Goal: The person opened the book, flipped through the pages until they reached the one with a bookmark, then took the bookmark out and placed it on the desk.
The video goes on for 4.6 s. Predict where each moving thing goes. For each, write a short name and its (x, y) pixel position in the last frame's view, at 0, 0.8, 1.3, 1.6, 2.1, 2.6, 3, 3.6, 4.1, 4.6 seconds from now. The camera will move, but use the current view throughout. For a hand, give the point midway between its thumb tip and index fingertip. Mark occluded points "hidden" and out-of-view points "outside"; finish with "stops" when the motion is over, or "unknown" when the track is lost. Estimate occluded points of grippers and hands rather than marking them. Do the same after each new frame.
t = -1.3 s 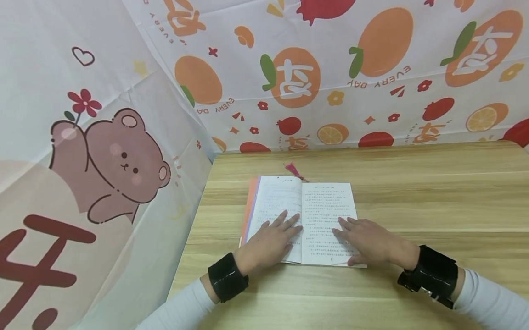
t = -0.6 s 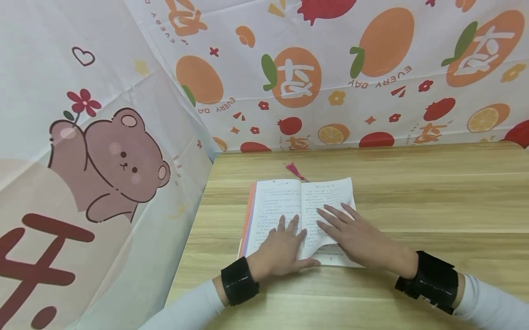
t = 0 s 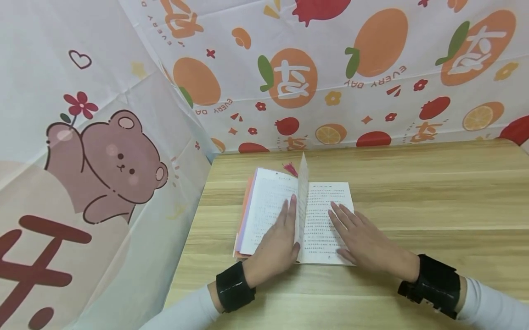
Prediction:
left hand: (283, 223) (280, 233) (279, 234) (278, 233) (283, 237) (280, 231) (292, 233) (288, 227) (273, 215) (260, 226)
right hand: (319, 233) (327, 249) (329, 251) (330, 247) (330, 247) (329, 244) (318, 233) (309, 218) (327, 244) (327, 244)

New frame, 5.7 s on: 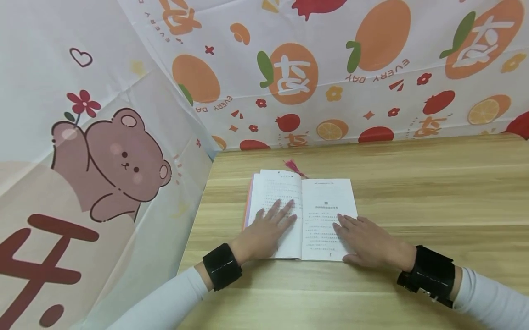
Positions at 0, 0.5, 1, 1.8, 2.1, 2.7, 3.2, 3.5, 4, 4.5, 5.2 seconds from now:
left hand: (274, 229) (287, 227) (286, 225) (288, 225) (292, 230) (300, 232) (300, 242) unknown
right hand: (325, 244) (326, 244) (328, 246) (331, 240) (328, 227) (306, 219) (317, 246) (318, 244) (312, 221) (319, 232) (319, 247)

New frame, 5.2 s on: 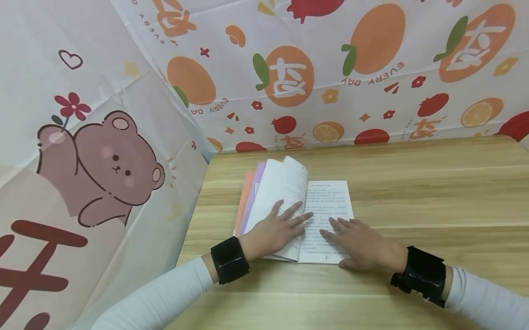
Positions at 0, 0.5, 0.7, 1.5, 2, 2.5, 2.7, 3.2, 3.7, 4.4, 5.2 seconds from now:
left hand: (287, 233) (283, 233) (283, 231) (285, 231) (286, 235) (290, 239) (296, 242) (284, 223) (272, 224) (282, 237) (263, 232)
right hand: (316, 250) (317, 249) (317, 250) (317, 251) (317, 250) (324, 244) (316, 232) (308, 218) (316, 246) stops

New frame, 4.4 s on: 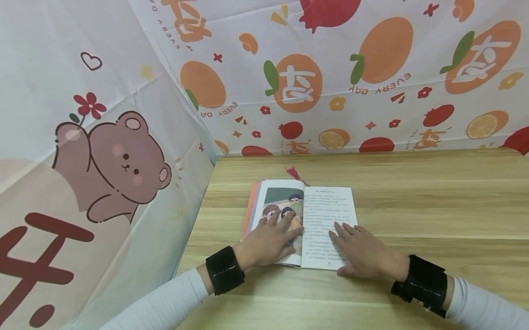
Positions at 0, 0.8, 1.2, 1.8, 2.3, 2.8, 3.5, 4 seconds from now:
left hand: (286, 241) (268, 235) (262, 237) unknown
right hand: (320, 254) (322, 253) (322, 255) (323, 253) (330, 245) (332, 213) (302, 252) (309, 257)

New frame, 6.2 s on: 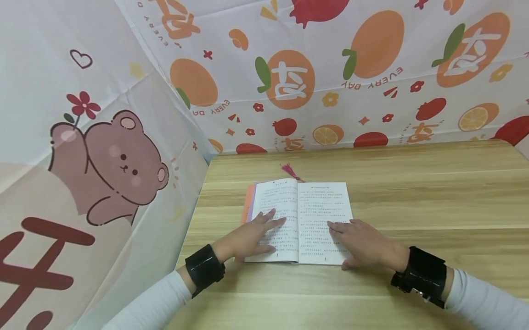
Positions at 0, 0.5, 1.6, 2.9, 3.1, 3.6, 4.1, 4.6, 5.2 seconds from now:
left hand: (266, 236) (267, 235) (288, 236) (243, 230) (242, 235) (259, 221) (274, 237) (278, 236) (282, 240)
right hand: (322, 251) (322, 251) (288, 222) (312, 249) (313, 250) (316, 251) (316, 251) (316, 250) (320, 244)

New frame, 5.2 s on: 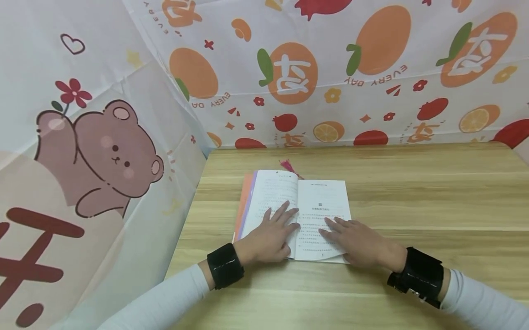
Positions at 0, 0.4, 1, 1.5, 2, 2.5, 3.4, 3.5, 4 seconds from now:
left hand: (280, 236) (292, 242) (299, 239) (292, 219) (250, 227) (241, 237) (271, 224) (270, 214) (274, 233)
right hand: (319, 242) (322, 233) (321, 225) (329, 219) (328, 240) (329, 241) (293, 241) (291, 243) (287, 250)

